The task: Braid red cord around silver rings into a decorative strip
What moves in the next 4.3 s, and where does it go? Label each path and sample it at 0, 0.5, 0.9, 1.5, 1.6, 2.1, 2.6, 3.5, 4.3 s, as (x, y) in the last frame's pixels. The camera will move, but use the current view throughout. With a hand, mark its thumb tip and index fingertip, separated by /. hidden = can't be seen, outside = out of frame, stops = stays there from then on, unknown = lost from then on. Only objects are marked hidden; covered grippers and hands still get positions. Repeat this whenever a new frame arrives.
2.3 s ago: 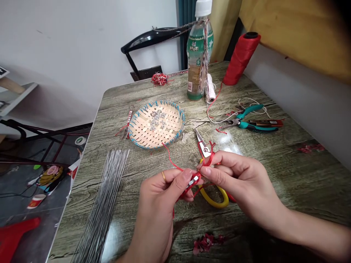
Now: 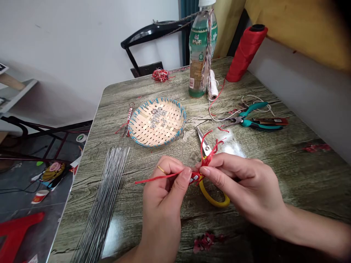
red braided cord strip with silver rings: (195, 177) (196, 178) (195, 176) (197, 189) (198, 191) (202, 179) (204, 178) (194, 184) (184, 179)
left hand: (188, 168)/(190, 181) (192, 167)/(194, 178) (193, 169)/(199, 176) (204, 174)/(208, 166) (206, 176)/(210, 167) (213, 190)/(218, 169) (215, 203)/(208, 167) (202, 164)/(206, 167) (190, 156)/(192, 163)
right hand: (201, 172)/(204, 179) (205, 175)/(207, 181) (198, 171)/(198, 173) (198, 169)/(200, 174) (198, 169)/(202, 172) (204, 161)/(209, 163) (205, 156)/(213, 160) (200, 157)/(200, 168) (198, 162)/(197, 164)

